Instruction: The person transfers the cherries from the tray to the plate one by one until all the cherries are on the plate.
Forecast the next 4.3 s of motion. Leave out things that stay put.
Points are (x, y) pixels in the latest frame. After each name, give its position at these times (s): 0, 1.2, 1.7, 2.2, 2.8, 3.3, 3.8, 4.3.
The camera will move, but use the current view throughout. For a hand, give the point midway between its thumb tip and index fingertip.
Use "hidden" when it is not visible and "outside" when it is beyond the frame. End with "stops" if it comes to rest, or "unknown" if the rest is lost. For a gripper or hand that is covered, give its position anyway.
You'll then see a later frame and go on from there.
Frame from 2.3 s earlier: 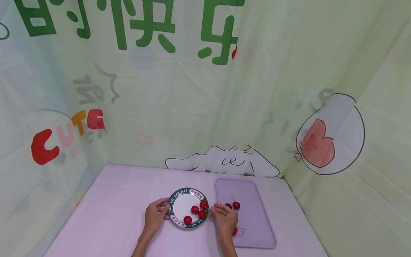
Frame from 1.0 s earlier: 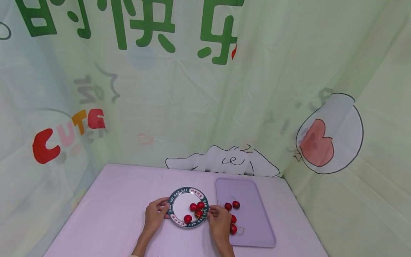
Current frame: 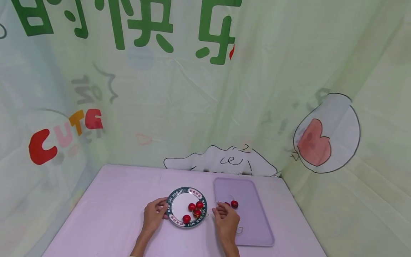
right hand: (225, 205) (246, 206) (252, 209) (255, 217) (252, 225) (249, 227) (248, 226) (251, 223)

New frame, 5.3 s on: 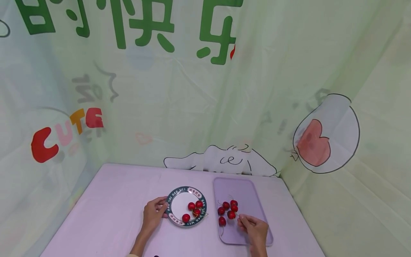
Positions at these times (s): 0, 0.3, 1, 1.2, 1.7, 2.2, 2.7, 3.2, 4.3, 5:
pair of red cherries: (232, 212) (231, 210) (222, 207) (220, 207) (217, 207) (213, 206) (208, 207) (203, 208) (195, 208) (192, 209)
right hand: (250, 215) (248, 213) (239, 210) (237, 210) (235, 209) (229, 208) (225, 208) (220, 209) (212, 209) (209, 209)

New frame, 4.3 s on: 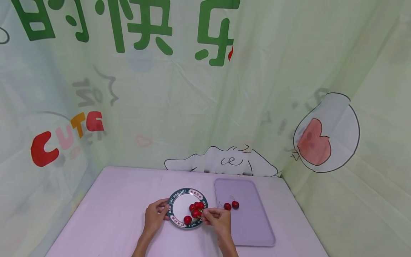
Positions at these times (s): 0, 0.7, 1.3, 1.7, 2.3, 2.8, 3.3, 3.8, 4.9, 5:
pair of red cherries: (196, 210) (194, 211) (191, 210) (189, 211) (186, 211) (184, 211) (184, 212) stops
right hand: (213, 210) (210, 211) (207, 211) (205, 211) (203, 212) (200, 211) (199, 212) stops

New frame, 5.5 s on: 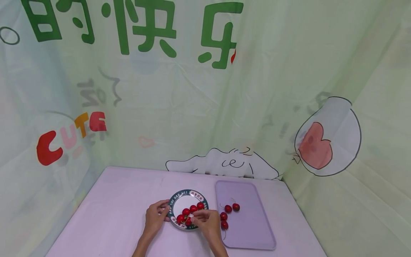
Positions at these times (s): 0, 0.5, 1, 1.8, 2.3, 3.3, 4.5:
right hand: (202, 215) (210, 213) (219, 211) (233, 211) (238, 214) (240, 223) (236, 233)

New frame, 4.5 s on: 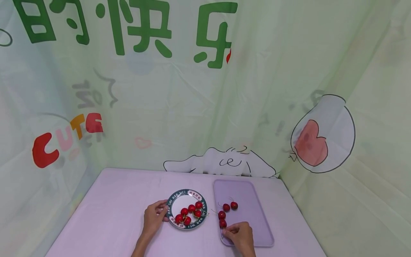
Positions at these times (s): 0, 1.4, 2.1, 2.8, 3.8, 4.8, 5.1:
single dark red cherry: (223, 223) (223, 220) (223, 217) (223, 216) (220, 213) (213, 213) (211, 213)
right hand: (234, 231) (237, 227) (238, 224) (238, 223) (235, 220) (228, 219) (225, 219)

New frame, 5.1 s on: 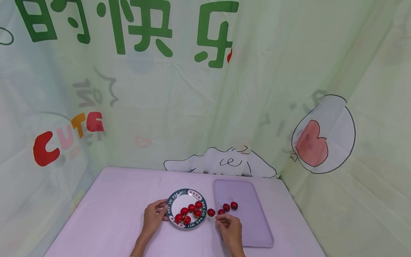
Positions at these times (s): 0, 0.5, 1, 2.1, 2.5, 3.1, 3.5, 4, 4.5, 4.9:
single dark red cherry: (211, 213) (208, 211) (204, 209) (191, 207) (189, 206) (184, 205) (180, 205) (179, 207) stops
right hand: (225, 219) (222, 218) (219, 215) (206, 212) (204, 211) (199, 209) (195, 209) (193, 210) stops

